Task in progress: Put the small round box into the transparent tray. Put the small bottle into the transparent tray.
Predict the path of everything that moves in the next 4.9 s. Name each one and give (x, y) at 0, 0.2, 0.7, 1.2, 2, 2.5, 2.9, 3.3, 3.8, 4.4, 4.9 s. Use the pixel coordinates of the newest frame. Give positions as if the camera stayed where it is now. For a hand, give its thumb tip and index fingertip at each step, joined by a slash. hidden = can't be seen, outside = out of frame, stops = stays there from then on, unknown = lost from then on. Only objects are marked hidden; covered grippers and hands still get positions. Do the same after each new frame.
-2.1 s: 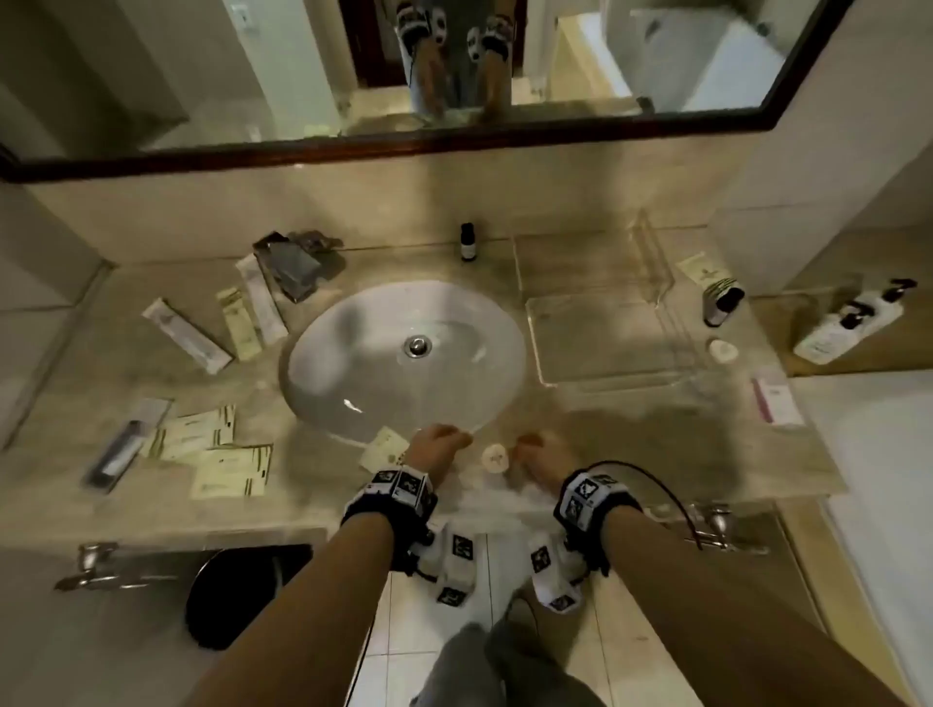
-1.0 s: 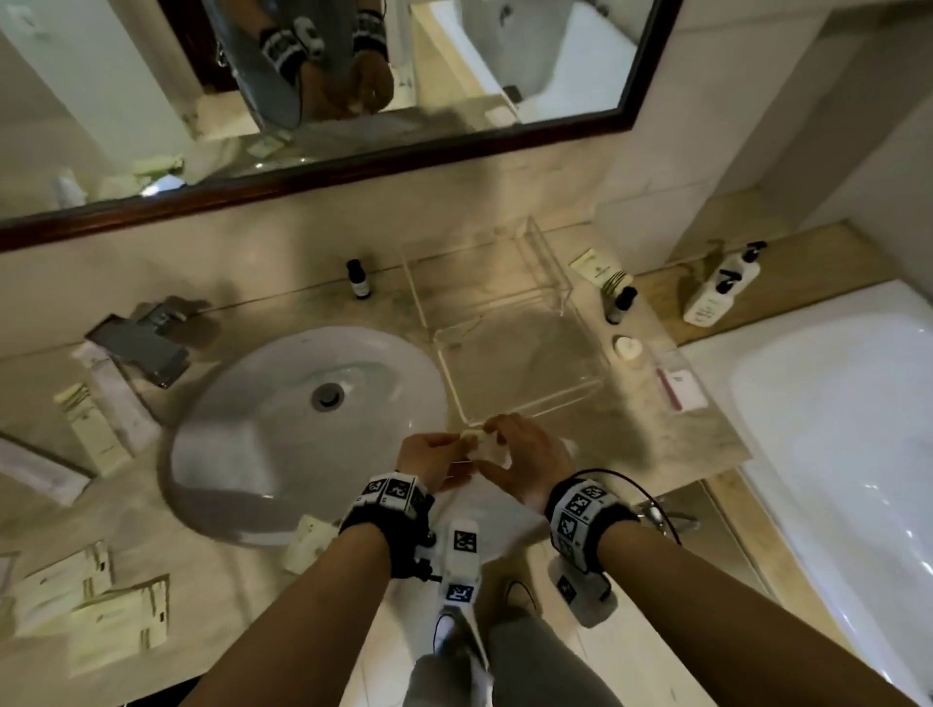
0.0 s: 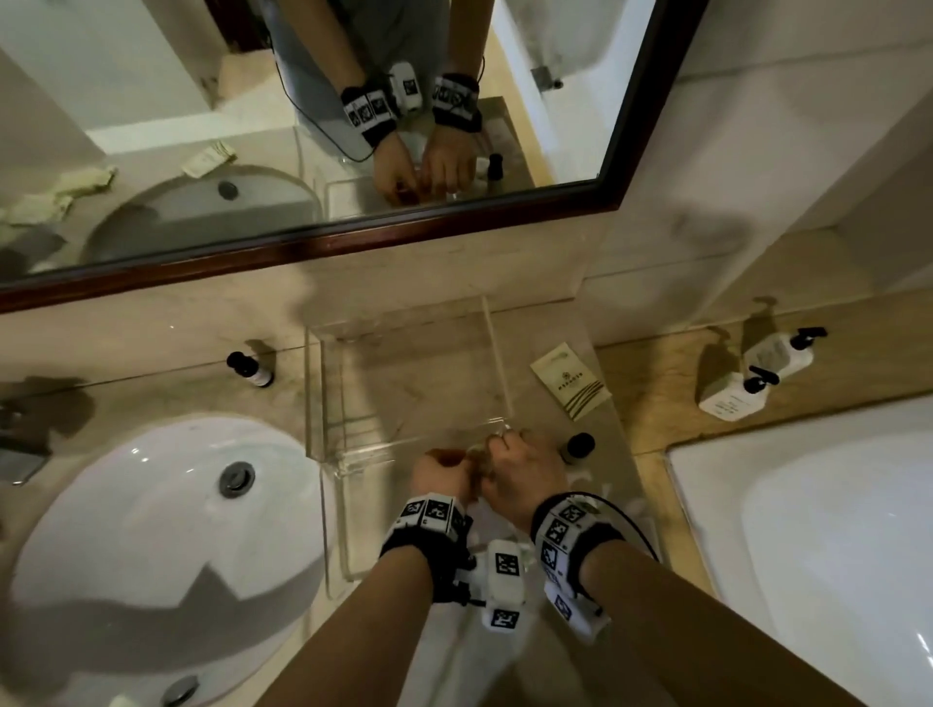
small round cream box: hidden hidden hidden (581, 509) (514, 484) (453, 468) (456, 459) stops
small dark bottle with grey label: (576, 449) (576, 449) (576, 449) (576, 449) (576, 449) (576, 449) (576, 449) (576, 449) (576, 449) (532, 454) (488, 468)
left hand: (480, 448)/(480, 467) (483, 446)/(478, 460) (484, 455)/(480, 458) (562, 489)/(552, 485) (511, 472)/(506, 487) (446, 461)/(446, 478) (452, 454)/(448, 464) (450, 465)/(439, 472) (489, 486)/(486, 483) (478, 464)/(487, 466) (457, 476)/(460, 469)
right hand: (482, 472)/(489, 449) (485, 469)/(490, 445) (495, 458)/(494, 438) (588, 512)/(592, 483) (513, 506)/(520, 474) (457, 480)/(456, 452) (462, 476)/(459, 440) (467, 474)/(473, 455) (571, 459)/(607, 433) (539, 451)/(549, 442) (506, 479)/(507, 463)

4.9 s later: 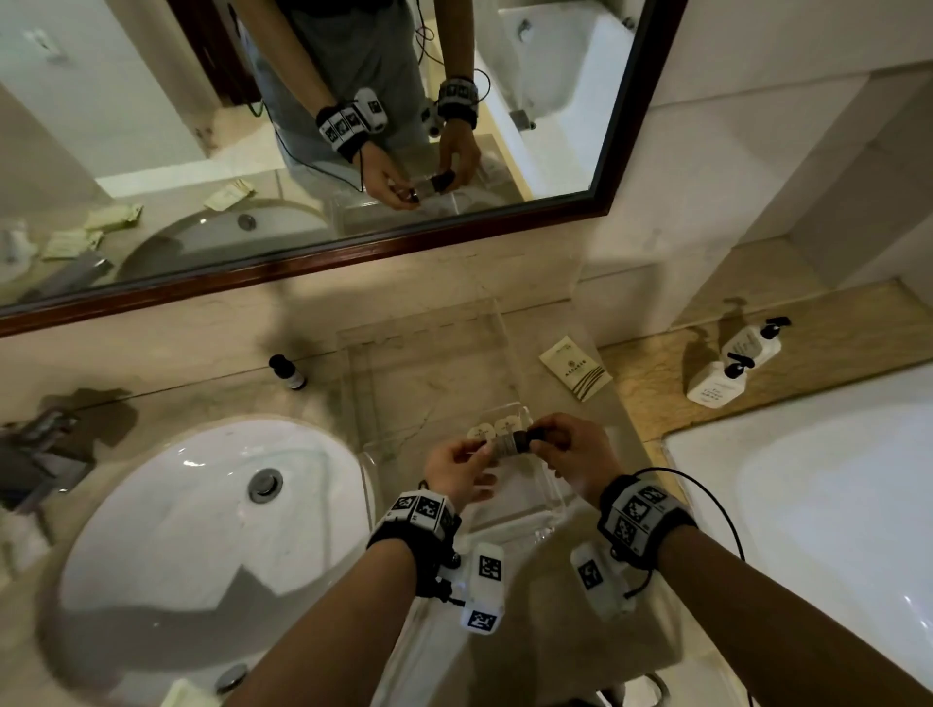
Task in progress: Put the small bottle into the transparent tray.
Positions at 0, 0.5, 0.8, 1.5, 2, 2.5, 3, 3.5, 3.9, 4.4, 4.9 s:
small dark bottle with grey label: (512, 443) (574, 415) (581, 418) (503, 457) (504, 455) hidden hidden hidden hidden (509, 452) (509, 452)
small dark bottle with white label: (287, 372) (287, 372) (287, 372) (287, 372) (287, 372) (287, 372) (288, 367) (313, 401) (420, 458) (453, 468) (462, 449)
left hand: (488, 448)/(488, 444) (576, 428)/(569, 414) (580, 435)/(574, 420) (492, 472)/(481, 465) (478, 471)/(462, 466) (285, 430)/(273, 432) (292, 374)/(302, 368) (313, 415)/(306, 400) (428, 475)/(423, 492) (473, 470)/(465, 510) (472, 466)/(466, 474)
right hand: (531, 447)/(531, 433) (573, 423)/(580, 405) (598, 411)/(603, 397) (525, 454)/(523, 439) (524, 449)/(522, 430) (332, 403)/(336, 388) (265, 364)/(273, 356) (322, 387)/(316, 376) (424, 439)/(411, 426) (463, 496)/(454, 462) (471, 482)/(455, 453)

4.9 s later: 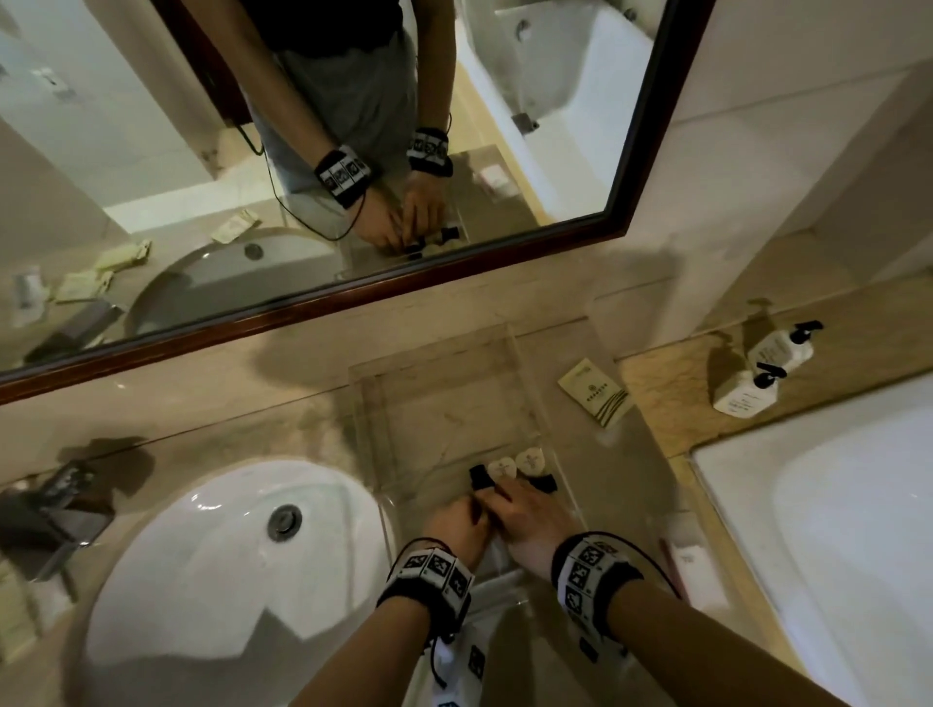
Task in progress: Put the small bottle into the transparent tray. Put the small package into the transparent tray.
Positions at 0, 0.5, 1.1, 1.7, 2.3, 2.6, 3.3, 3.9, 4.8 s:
clear packet with red strip: (694, 571) (693, 573) (693, 574) (705, 560) (558, 557) (544, 530) (541, 519) (536, 511) (546, 522)
left hand: (494, 506)/(488, 512) (502, 516)/(489, 552) (664, 565)/(674, 581) (689, 552)/(699, 560) (532, 546)/(540, 552) (523, 517)/(525, 524) (527, 518)/(526, 528) (513, 512)/(503, 486) (509, 523)/(501, 497)
right hand: (495, 524)/(476, 493) (565, 517)/(560, 486) (686, 563)/(717, 551) (704, 555)/(714, 557) (573, 546)/(576, 545) (562, 512)/(564, 523) (556, 512)/(559, 514) (532, 536)/(535, 498) (565, 475)/(572, 477)

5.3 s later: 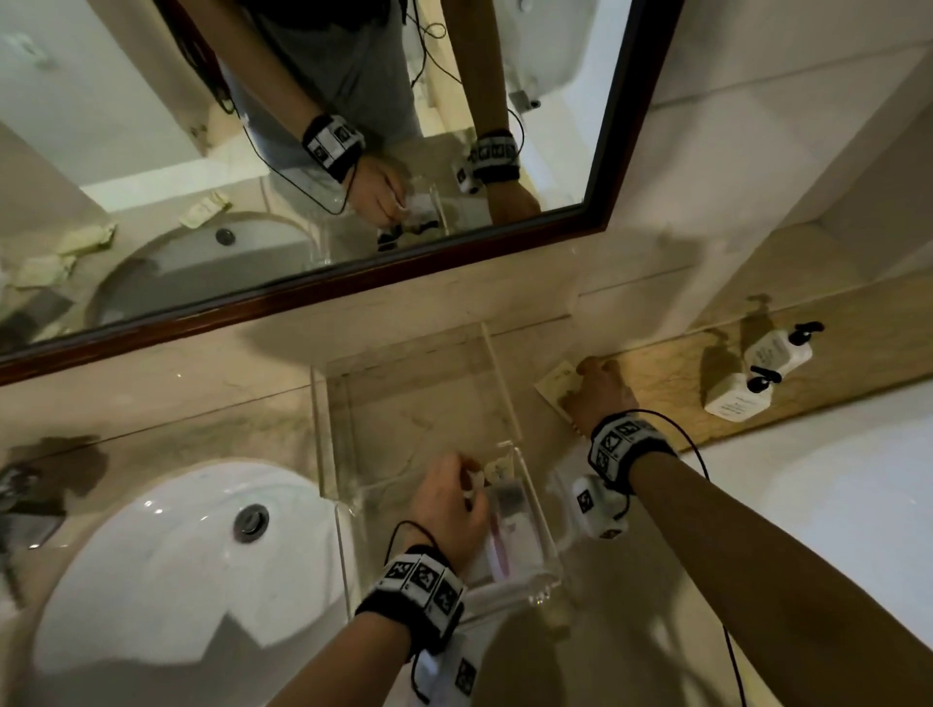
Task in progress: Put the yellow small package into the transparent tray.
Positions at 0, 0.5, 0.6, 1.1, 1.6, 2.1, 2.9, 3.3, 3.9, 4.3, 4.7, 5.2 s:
small yellow striped packet: (566, 391) (570, 386) (574, 386) (576, 404) (518, 429) (483, 495) (498, 475) stops
small yellow striped packet: hidden hidden hidden hidden hidden hidden outside outside outside outside outside (383, 548)
left hand: (486, 481)/(484, 467) (561, 382)/(563, 355) (568, 383)/(565, 353) (567, 384)/(558, 382) (495, 409)/(489, 409) (448, 499)/(449, 515) (342, 563)/(335, 576) outside outside outside (187, 689)/(173, 705) (332, 550)/(338, 558)
right hand: (567, 401)/(583, 376) (567, 400)/(587, 377) (572, 400)/(587, 378) (582, 406)/(597, 415) (560, 431)/(578, 450) (518, 475)/(523, 488) (390, 516)/(400, 518) outside outside outside outside (416, 525)/(420, 529)

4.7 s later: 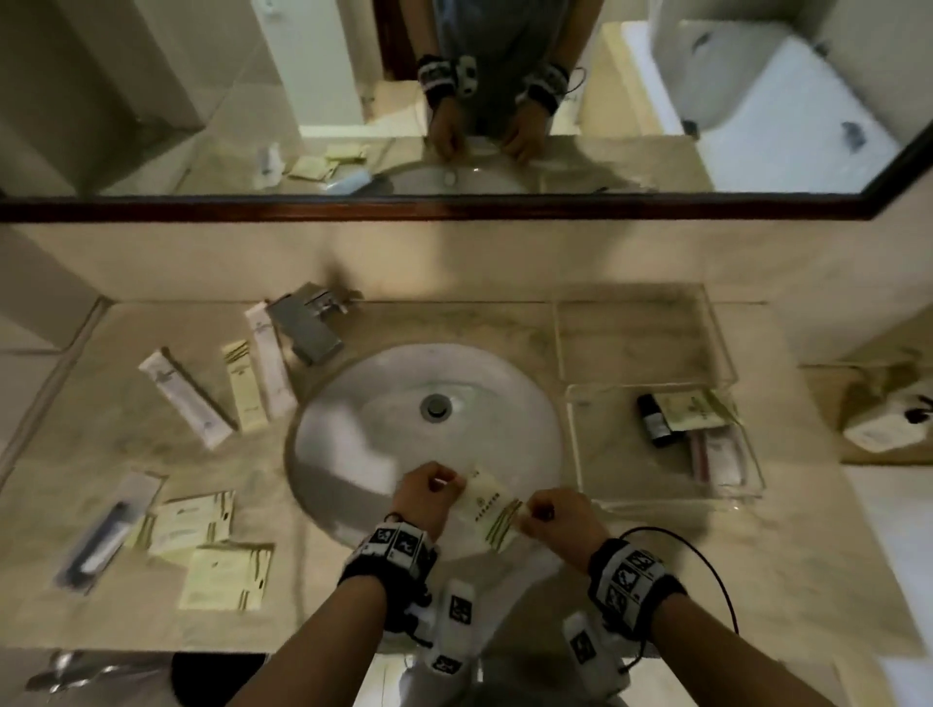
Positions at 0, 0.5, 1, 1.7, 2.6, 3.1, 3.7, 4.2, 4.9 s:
small yellow striped packet: (490, 509) (614, 429) (606, 419) stops
small yellow striped packet: (227, 577) (227, 577) (227, 577) (227, 577) (224, 567) (283, 541) (538, 448) (608, 422) (606, 416)
left hand: (465, 479)/(460, 484) (587, 412)/(582, 424) (586, 405)/(578, 415) (484, 416)/(479, 421) (208, 584)/(184, 570) (222, 543)/(233, 557) (512, 442)/(507, 438) (594, 402)/(585, 408) (460, 428)/(449, 433)
right hand: (518, 522)/(534, 531) (652, 416)/(649, 423) (642, 405)/(644, 412) (515, 406)/(524, 410) (219, 573)/(234, 558) (305, 540)/(295, 558) (570, 445)/(580, 432) (654, 402)/(652, 410) (494, 414)/(514, 424)

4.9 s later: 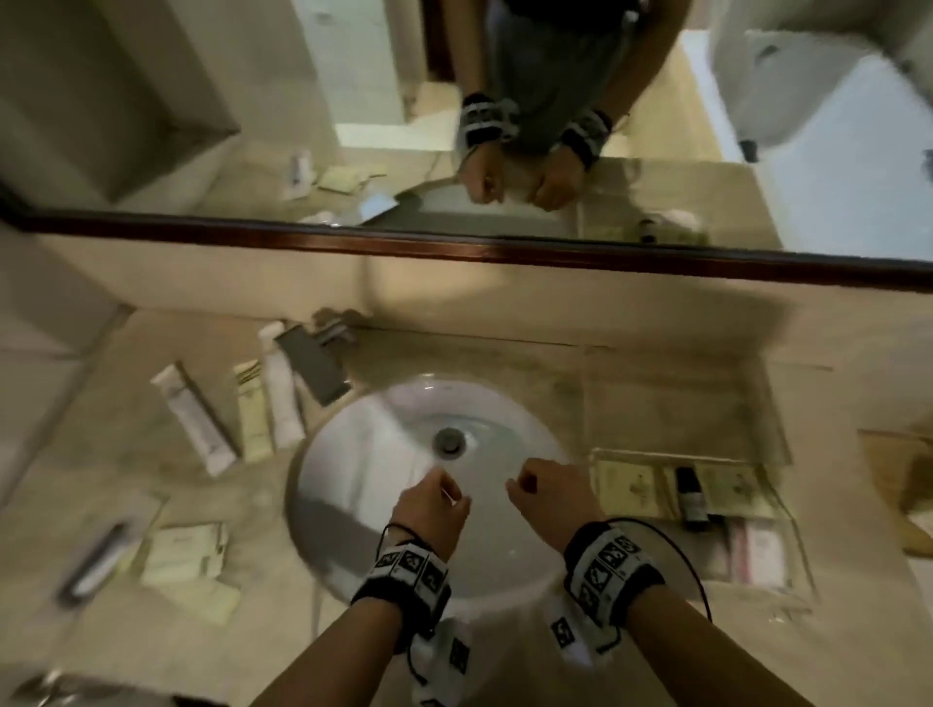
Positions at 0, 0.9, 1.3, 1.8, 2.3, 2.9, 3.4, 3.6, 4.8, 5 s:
small yellow striped packet: (185, 552) (177, 543) (178, 538) (195, 530) (428, 529) (637, 509) (640, 487) (638, 486) hidden hidden
long yellow striped packet: (197, 592) (197, 592) (197, 592) (197, 592) (197, 592) hidden hidden hidden (166, 577) (170, 577)
left hand: (467, 490)/(455, 495) (143, 558)/(126, 548) (162, 549)/(142, 530) (170, 546)/(164, 548) (379, 524)/(397, 518) (605, 489)/(605, 482) (611, 464)/(603, 466) (589, 461)/(578, 466) (145, 584)/(154, 580) (149, 582)/(155, 596)
right hand: (505, 481)/(526, 496) (187, 546)/(209, 552) (189, 544)/(198, 543) (225, 540)/(232, 524) (454, 517)/(450, 517) (672, 513)/(685, 518) (681, 473)/(684, 480) (669, 479)/(676, 485) (154, 584)/(189, 580) (157, 584)/(180, 579)

